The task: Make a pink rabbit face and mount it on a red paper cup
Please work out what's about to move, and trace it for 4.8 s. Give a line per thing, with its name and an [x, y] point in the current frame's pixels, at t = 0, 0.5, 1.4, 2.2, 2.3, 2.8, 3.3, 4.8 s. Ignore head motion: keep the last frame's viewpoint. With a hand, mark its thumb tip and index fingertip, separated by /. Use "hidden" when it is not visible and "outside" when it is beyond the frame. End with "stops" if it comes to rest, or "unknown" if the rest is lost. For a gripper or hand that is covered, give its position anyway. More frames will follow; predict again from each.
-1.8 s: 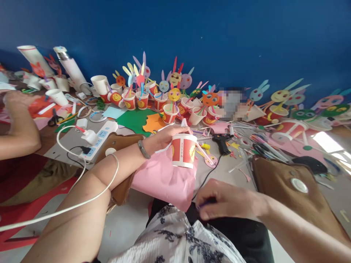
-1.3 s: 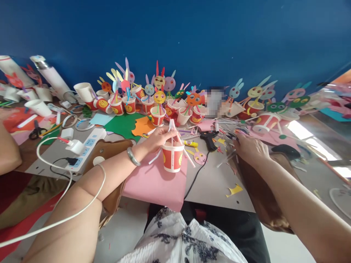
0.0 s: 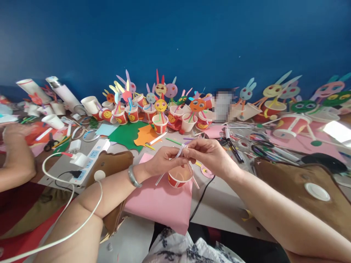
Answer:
black hot glue gun: [220, 142] [220, 142] [220, 142] [220, 142] [220, 142] [217, 146] [236, 147] [209, 171]
left hand: [192, 160]/[186, 165] [191, 156]/[187, 163] [188, 153]/[187, 164] [191, 157]/[183, 163] [191, 158]/[183, 163] [189, 156]/[183, 160] [185, 154]/[183, 159] [189, 159]/[182, 165]
right hand: [182, 149]/[186, 155] [184, 147]/[186, 152] [186, 147]/[188, 151] [238, 112]/[234, 109] [241, 111]/[239, 109] [214, 153]/[223, 150] [236, 148]/[238, 142] [197, 175]/[196, 171]

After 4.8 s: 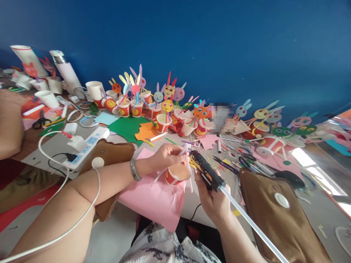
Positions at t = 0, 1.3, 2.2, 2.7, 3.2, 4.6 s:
black hot glue gun: [207, 171] [205, 169] [201, 170] [200, 168] [200, 171] [227, 171]
right hand: [196, 174]/[195, 170] [196, 173]/[197, 174] [196, 174]/[200, 179] [195, 172]/[199, 175] [195, 173]/[198, 174] [215, 172]/[215, 167]

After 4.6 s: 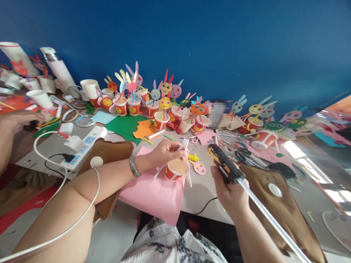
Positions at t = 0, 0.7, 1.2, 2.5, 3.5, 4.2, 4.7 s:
red paper cup with straw limbs: [176, 169] [176, 162] [176, 166] [175, 172] stops
pink paper rabbit face with yellow ears: [200, 168] [200, 168] [200, 168] [199, 168] [198, 138] [187, 140] [186, 139]
left hand: [191, 153]/[183, 159] [182, 137]/[179, 143] [187, 142]/[182, 147] [190, 151]/[182, 159] [191, 151]/[183, 158] [189, 147]/[184, 157] [189, 144]/[182, 158]
right hand: [213, 167]/[213, 162] [221, 167]/[225, 163] [215, 168]/[207, 160] [202, 167]/[203, 167] [200, 138]/[205, 137] [189, 139]/[197, 135] [188, 138]/[194, 134]

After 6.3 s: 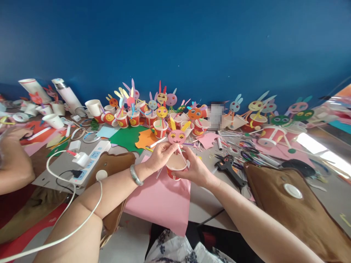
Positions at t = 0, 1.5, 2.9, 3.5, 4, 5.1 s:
left hand: [181, 142]/[180, 153] [183, 145]/[177, 145] [178, 140]/[172, 148] stops

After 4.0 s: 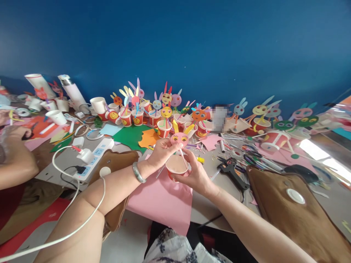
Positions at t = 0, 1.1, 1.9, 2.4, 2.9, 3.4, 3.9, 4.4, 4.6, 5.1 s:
pink paper rabbit face with yellow ears: [179, 140] [180, 139] [179, 139] [181, 140] [186, 135] [183, 137] stops
left hand: [185, 142]/[178, 149] [183, 140]/[176, 148] [183, 140]/[175, 148] [187, 145]/[182, 147] [189, 148]/[186, 146] [184, 144]/[183, 146] [183, 143]/[183, 145] [176, 133]/[174, 135] [176, 134]/[173, 138] [184, 143]/[181, 145]
right hand: [172, 174]/[178, 149] [173, 174]/[179, 149] [172, 174]/[178, 149] [173, 173]/[179, 148] [176, 167]/[184, 144] [175, 169]/[181, 146] [174, 171]/[180, 146] stops

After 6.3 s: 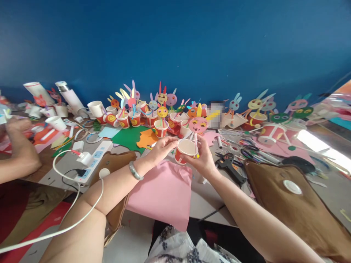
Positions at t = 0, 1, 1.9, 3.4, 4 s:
red paper cup with straw limbs: [186, 151] [181, 154] [169, 144] [172, 145] [172, 145]
pink paper rabbit face with yellow ears: [198, 125] [186, 129] [170, 117] [174, 122] [174, 122]
left hand: [179, 140]/[179, 141] [185, 160]/[181, 145] [174, 143]/[167, 134] [167, 142]/[163, 132] [170, 167]/[176, 170]
right hand: [180, 154]/[193, 133] [177, 161]/[187, 135] [196, 141]/[193, 137] [181, 174]/[185, 168] [180, 159]/[186, 171]

